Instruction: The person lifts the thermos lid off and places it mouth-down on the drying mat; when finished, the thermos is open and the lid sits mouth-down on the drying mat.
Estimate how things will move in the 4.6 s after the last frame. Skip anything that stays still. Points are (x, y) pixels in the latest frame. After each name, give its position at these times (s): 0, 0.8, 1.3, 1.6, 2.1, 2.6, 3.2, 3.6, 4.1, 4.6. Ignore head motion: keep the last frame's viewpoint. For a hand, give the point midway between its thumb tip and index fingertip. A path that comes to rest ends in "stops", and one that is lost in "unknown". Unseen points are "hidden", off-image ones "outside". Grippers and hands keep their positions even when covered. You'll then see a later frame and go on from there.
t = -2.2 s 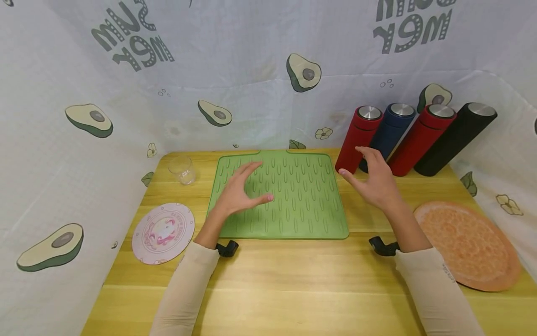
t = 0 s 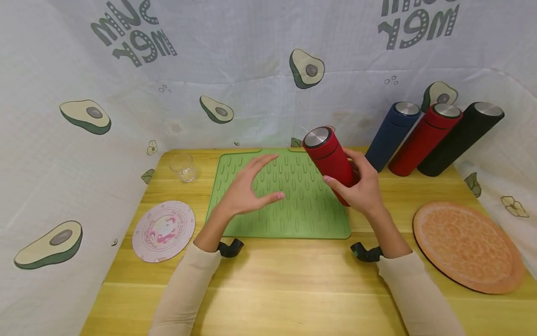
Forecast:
red thermos: (334, 168) (309, 183) (309, 186) (307, 184) (306, 186) (305, 191) (305, 184) (307, 188) (308, 188) (313, 184)
red thermos lid with steel top: (320, 142) (274, 178) (275, 179) (272, 177) (271, 179) (270, 187) (267, 180) (273, 183) (271, 183) (275, 178)
left hand: (291, 174) (293, 179) (291, 182) (288, 178) (286, 177) (287, 193) (280, 175) (286, 191) (283, 184) (286, 179)
right hand: (345, 164) (311, 186) (310, 190) (308, 188) (306, 189) (309, 194) (305, 189) (311, 191) (310, 191) (314, 187)

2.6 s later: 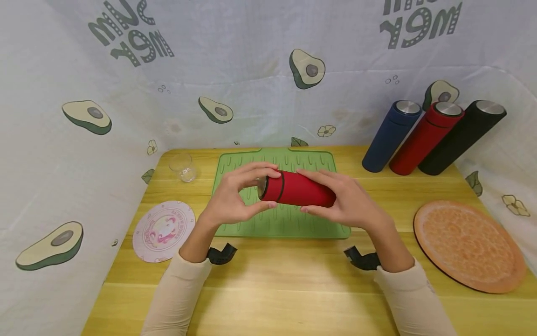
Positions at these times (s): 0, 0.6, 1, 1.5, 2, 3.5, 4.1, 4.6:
red thermos: (305, 190) (304, 184) (307, 187) (308, 187) (312, 183) (312, 190) (312, 187) (321, 174)
red thermos lid with steel top: (270, 187) (266, 179) (272, 183) (270, 182) (274, 178) (274, 187) (272, 181) (265, 173)
left hand: (287, 192) (280, 175) (286, 190) (283, 183) (286, 178) (288, 190) (285, 175) (275, 170)
right hand: (309, 193) (305, 188) (312, 190) (310, 190) (314, 186) (314, 194) (317, 191) (330, 176)

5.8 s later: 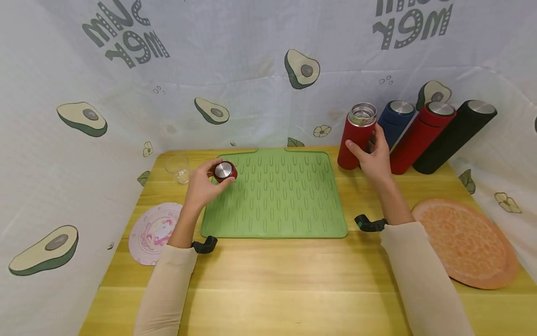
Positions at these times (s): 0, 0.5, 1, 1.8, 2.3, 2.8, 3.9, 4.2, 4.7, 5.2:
red thermos lid with steel top: (224, 172) (221, 180) (222, 185) (222, 183) (221, 177) (217, 180) stops
blue thermos: (392, 129) (392, 129) (392, 129) (392, 129) (392, 129) (392, 129) (384, 141) (386, 141) (358, 150) (316, 172)
blue thermos lid with steel top: (400, 111) (400, 111) (400, 111) (400, 111) (400, 111) (400, 111) (400, 115) (402, 116) (364, 122) (294, 159)
left hand: (236, 169) (233, 178) (236, 181) (238, 180) (241, 177) (252, 175) (270, 178) (271, 177) (281, 175) (286, 178)
right hand: (370, 128) (366, 128) (367, 133) (380, 140) (397, 139) (405, 133) (401, 132) (399, 134) (367, 145) (321, 174)

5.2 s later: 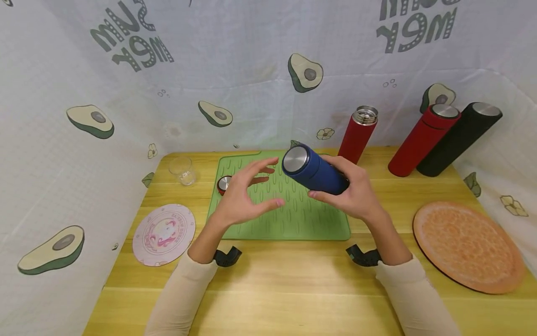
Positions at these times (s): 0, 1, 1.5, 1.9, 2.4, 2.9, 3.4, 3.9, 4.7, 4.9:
blue thermos: (321, 176) (306, 194) (303, 189) (304, 183) (306, 189) (304, 185) (305, 189) stops
blue thermos lid with steel top: (298, 161) (270, 188) (268, 184) (271, 176) (272, 184) (271, 179) (271, 184) stops
left hand: (290, 180) (286, 191) (283, 185) (282, 172) (283, 190) (281, 177) (284, 189) (282, 183) (283, 187) (282, 182)
right hand: (325, 176) (310, 196) (308, 192) (311, 186) (311, 192) (309, 190) (311, 193) stops

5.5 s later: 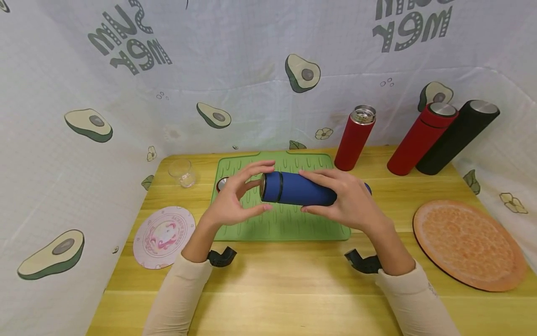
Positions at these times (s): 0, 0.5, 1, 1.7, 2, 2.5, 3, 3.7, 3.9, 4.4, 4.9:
blue thermos: (308, 190) (308, 190) (307, 189) (309, 190) (308, 188) (313, 179) (346, 154) (379, 139) (383, 138) (379, 137) (377, 137)
blue thermos lid with steel top: (271, 187) (273, 185) (273, 184) (273, 187) (271, 183) (261, 175) (250, 173) (252, 182) (254, 186) stops
left hand: (282, 189) (280, 186) (280, 178) (282, 190) (279, 182) (269, 173) (264, 170) (264, 180) (266, 184) stops
right hand: (312, 193) (314, 193) (312, 192) (314, 194) (314, 192) (324, 181) (357, 157) (400, 133) (402, 131) stops

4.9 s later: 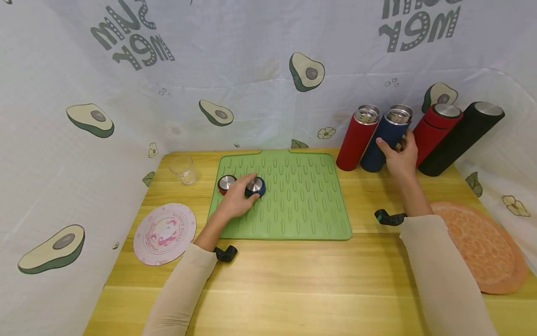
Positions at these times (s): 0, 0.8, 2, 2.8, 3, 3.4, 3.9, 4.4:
red thermos: (435, 130) (435, 130) (435, 130) (431, 141) (431, 145) (420, 149) (385, 154) (334, 157)
left hand: (268, 185) (268, 183) (282, 183) (291, 186) (293, 187) (286, 182) (290, 176) (295, 178)
right hand: (403, 129) (408, 137) (447, 138) (439, 134) (439, 138) (427, 144) (386, 149) (347, 162)

